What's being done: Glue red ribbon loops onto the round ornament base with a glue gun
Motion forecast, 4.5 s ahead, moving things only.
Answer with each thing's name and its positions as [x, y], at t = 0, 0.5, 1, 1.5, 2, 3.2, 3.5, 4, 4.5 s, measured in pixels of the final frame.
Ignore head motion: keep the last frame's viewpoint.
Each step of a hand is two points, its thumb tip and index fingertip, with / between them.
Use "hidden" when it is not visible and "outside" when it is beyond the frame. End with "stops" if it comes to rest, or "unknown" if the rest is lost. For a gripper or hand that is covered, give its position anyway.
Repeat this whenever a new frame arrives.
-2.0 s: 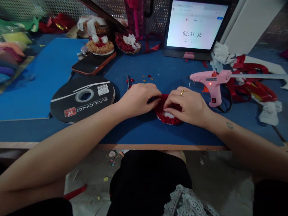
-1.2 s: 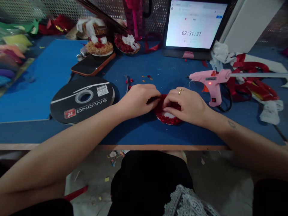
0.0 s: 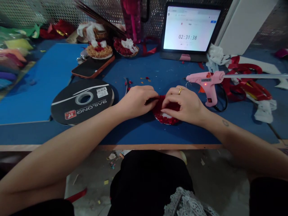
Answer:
small red ribbon loop: hidden hidden hidden hidden [149, 97] [161, 94] [168, 99] [169, 98] [162, 90]
left hand: [157, 100]/[159, 101] [156, 100]/[158, 101] [156, 100]/[158, 102] [156, 101]/[159, 101] [139, 74]/[141, 73] [163, 91]/[159, 94] [169, 97]/[165, 99] [165, 100]/[167, 102] [159, 91]/[160, 95]
right hand: [162, 109]/[164, 108] [163, 108]/[163, 108] [162, 108]/[163, 108] [162, 108]/[163, 108] [165, 102]/[166, 102] [171, 97]/[170, 96] [170, 101]/[172, 103] [172, 101]/[174, 104] [215, 108]/[225, 114]

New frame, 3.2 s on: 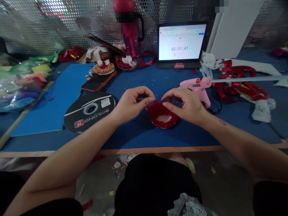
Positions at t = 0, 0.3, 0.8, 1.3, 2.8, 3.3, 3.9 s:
pink hot glue gun: [198, 86] [198, 86] [198, 86] [198, 86] [196, 101] stops
small red ribbon loop: [155, 101] [162, 105] [163, 105] [156, 98] [157, 103] stops
left hand: [156, 99]/[153, 101] [161, 103]/[159, 105] [159, 106]/[160, 108] [152, 99]/[154, 102] [152, 104]/[155, 106] stops
right hand: [163, 104]/[163, 102] [163, 107]/[165, 108] [164, 107]/[167, 109] [206, 110]/[217, 116] [189, 112]/[191, 116] stops

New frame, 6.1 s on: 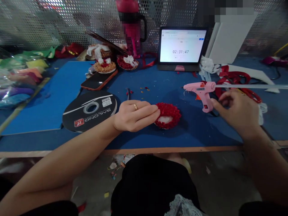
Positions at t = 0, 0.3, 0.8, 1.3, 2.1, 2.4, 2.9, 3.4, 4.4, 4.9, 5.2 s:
small red ribbon loop: hidden hidden hidden hidden hidden hidden hidden hidden [149, 104] [150, 102] [150, 98]
left hand: [156, 113]/[157, 118] [160, 117]/[159, 121] [160, 119]/[161, 122] [158, 108]/[161, 108] [157, 104]/[160, 102] [157, 104]/[160, 102] [156, 105]/[159, 102] [157, 104]/[160, 102] [143, 88]/[146, 84] [147, 102]/[150, 103] [148, 98]/[150, 99]
right hand: [209, 101]/[218, 102] [183, 109]/[180, 108] [166, 112]/[165, 112] [167, 111]/[167, 113] [163, 112]/[164, 113] [162, 112]/[163, 112] [163, 113]/[163, 113] [162, 113]/[163, 112] [162, 113]/[163, 113] [171, 101]/[171, 103] [173, 99]/[173, 101]

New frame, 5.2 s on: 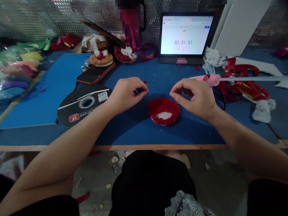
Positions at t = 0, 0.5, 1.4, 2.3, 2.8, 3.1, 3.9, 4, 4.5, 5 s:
pink hot glue gun: [207, 80] [207, 80] [207, 80] [205, 85] [211, 76] [197, 88] [192, 92] stops
small red ribbon loop: [148, 92] [162, 102] [165, 100] [150, 89] [150, 89] [152, 91] stops
left hand: [145, 93]/[147, 94] [164, 103]/[161, 103] [162, 103]/[163, 105] [149, 90]/[149, 92] [147, 91]/[149, 92] [148, 93]/[151, 94] [148, 95]/[152, 96] stops
right hand: [172, 94]/[172, 96] [168, 102]/[162, 101] [168, 104]/[171, 106] [204, 94]/[213, 90] [198, 90]/[198, 93] [188, 101]/[186, 104] [184, 104]/[190, 112] stops

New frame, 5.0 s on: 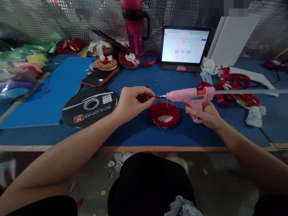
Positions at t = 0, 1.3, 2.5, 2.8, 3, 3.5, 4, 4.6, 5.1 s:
pink hot glue gun: [193, 98] [202, 87] stops
left hand: [154, 98]/[154, 99] [159, 118]/[158, 118] [155, 102]/[157, 102] [155, 104]/[157, 104] stops
right hand: [185, 109]/[189, 114] [171, 105]/[169, 103] [164, 113]/[166, 114] [164, 113]/[166, 114] stops

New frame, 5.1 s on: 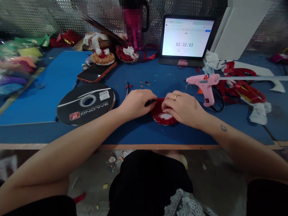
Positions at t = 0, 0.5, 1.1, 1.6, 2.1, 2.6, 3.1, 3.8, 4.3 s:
small red ribbon loop: [131, 86] [131, 86] [131, 86] [131, 86] [141, 88] [153, 90] [166, 92] [172, 96] [171, 97]
left hand: [155, 102]/[158, 101] [155, 102]/[158, 101] [154, 102]/[158, 101] [155, 102]/[158, 101] [137, 78]/[139, 74] [130, 84]/[132, 86] [169, 94]/[165, 94] [173, 97]/[171, 96] [164, 98]/[170, 99]
right hand: [164, 108]/[164, 109] [164, 108]/[164, 109] [164, 109]/[165, 110] [164, 109]/[165, 110] [170, 101]/[170, 103] [174, 99]/[174, 102] [174, 98]/[172, 96] [176, 97]/[175, 98] [174, 98]/[174, 99]

